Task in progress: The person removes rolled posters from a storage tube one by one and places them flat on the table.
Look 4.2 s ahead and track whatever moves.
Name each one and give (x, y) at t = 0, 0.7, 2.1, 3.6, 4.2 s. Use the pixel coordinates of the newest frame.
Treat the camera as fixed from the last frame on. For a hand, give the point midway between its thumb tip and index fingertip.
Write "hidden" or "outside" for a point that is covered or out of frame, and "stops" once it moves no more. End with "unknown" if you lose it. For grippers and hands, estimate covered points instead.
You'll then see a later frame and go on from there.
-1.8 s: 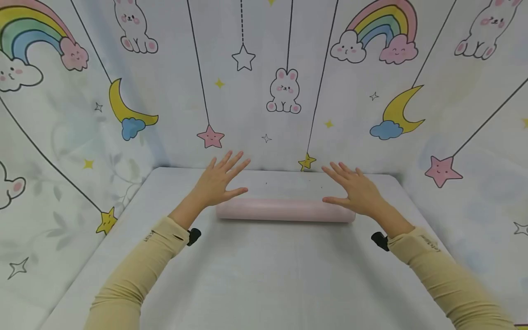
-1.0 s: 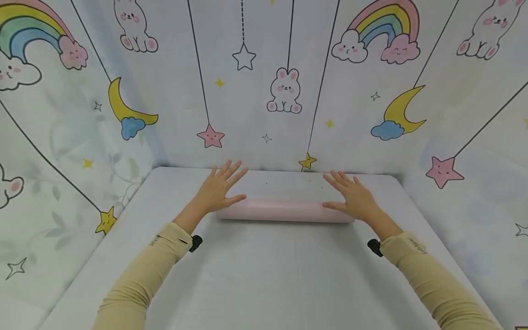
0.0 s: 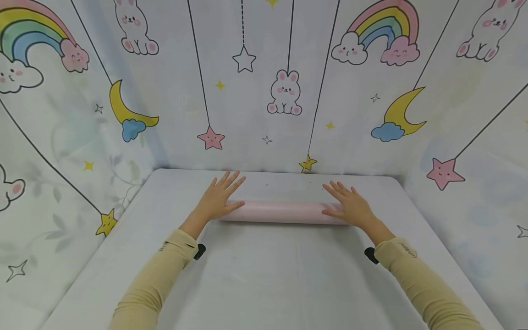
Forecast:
pink storage tube: (285, 213) (285, 213) (285, 213) (316, 221) (317, 222)
left hand: (245, 191) (248, 197) (245, 207) (271, 215) (274, 216)
right hand: (325, 199) (325, 205) (326, 213) (357, 222) (359, 224)

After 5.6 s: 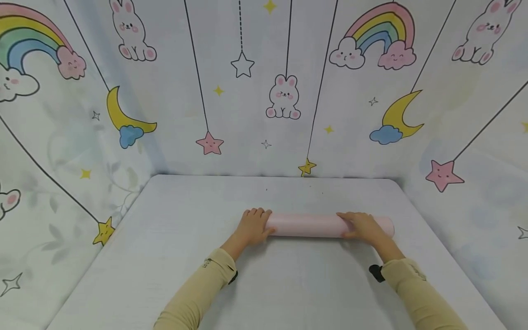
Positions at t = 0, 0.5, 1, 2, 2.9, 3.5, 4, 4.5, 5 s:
right hand: (342, 226) (329, 226) (319, 226) (308, 225) stops

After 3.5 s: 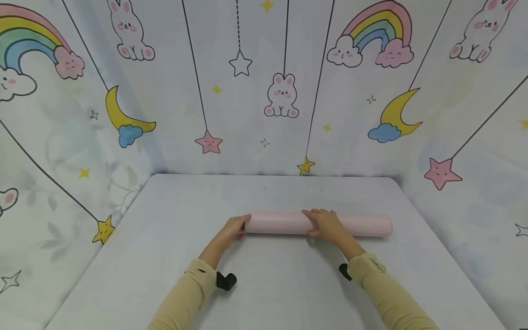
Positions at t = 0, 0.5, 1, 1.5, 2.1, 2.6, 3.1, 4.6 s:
pink storage tube: (318, 224) (318, 223) (319, 224) (318, 223) (319, 224) (325, 224) (331, 225) (342, 226)
left hand: (251, 218) (248, 218) (245, 217) (239, 217) (233, 217) (228, 216) (218, 217) (208, 208)
right hand: (307, 224) (307, 224) (307, 224) (307, 224) (309, 224) (314, 224) (321, 225) (332, 226)

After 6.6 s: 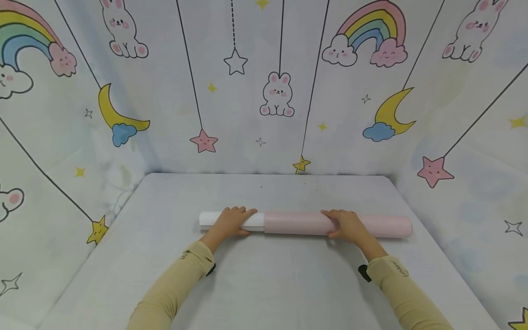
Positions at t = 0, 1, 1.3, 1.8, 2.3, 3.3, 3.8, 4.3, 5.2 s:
pink storage tube: (337, 225) (353, 227) (357, 229) (357, 219) (362, 209) (367, 201) stops
white-backed poster with dark print: (237, 222) (228, 224) (228, 225) (227, 225) (227, 226) (227, 226) (227, 225) (229, 226) (257, 228)
left hand: (255, 224) (243, 227) (243, 228) (243, 228) (243, 228) (244, 229) (244, 228) (246, 229) (272, 231)
right hand: (327, 224) (342, 227) (347, 227) (346, 216) (352, 203) (362, 196) (351, 193) (324, 199) (287, 225)

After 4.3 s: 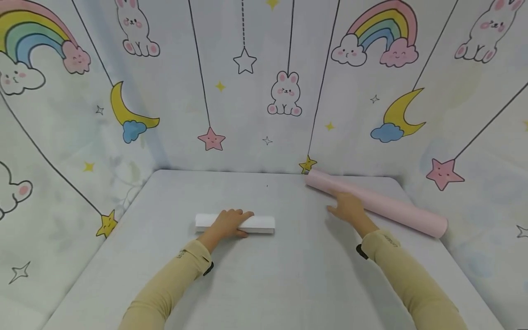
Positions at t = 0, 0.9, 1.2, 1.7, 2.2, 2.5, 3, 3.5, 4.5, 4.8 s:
white-backed poster with dark print: (235, 224) (262, 226) (268, 227) (269, 228) (273, 228) (274, 228) (275, 228) (273, 234) (288, 238) (288, 238)
left hand: (252, 227) (278, 230) (283, 231) (285, 230) (272, 226) (263, 226) (259, 225) (260, 236) (287, 243) (287, 243)
right hand: (330, 199) (293, 225) (288, 230) (288, 230) (293, 231) (296, 231) (299, 231) (300, 223) (292, 213) (292, 211)

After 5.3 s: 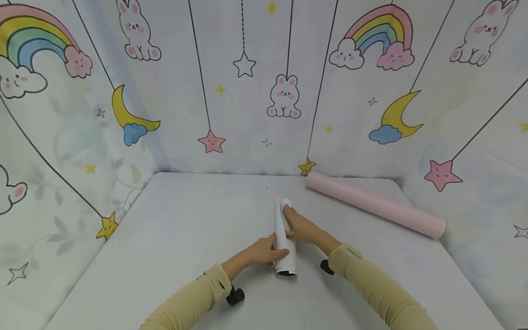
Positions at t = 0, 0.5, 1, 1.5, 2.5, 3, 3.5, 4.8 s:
left hand: (284, 242) (290, 224) (282, 233) (269, 241) (266, 240) (264, 240) unknown
right hand: (284, 220) (279, 224) (278, 228) (274, 229) unknown

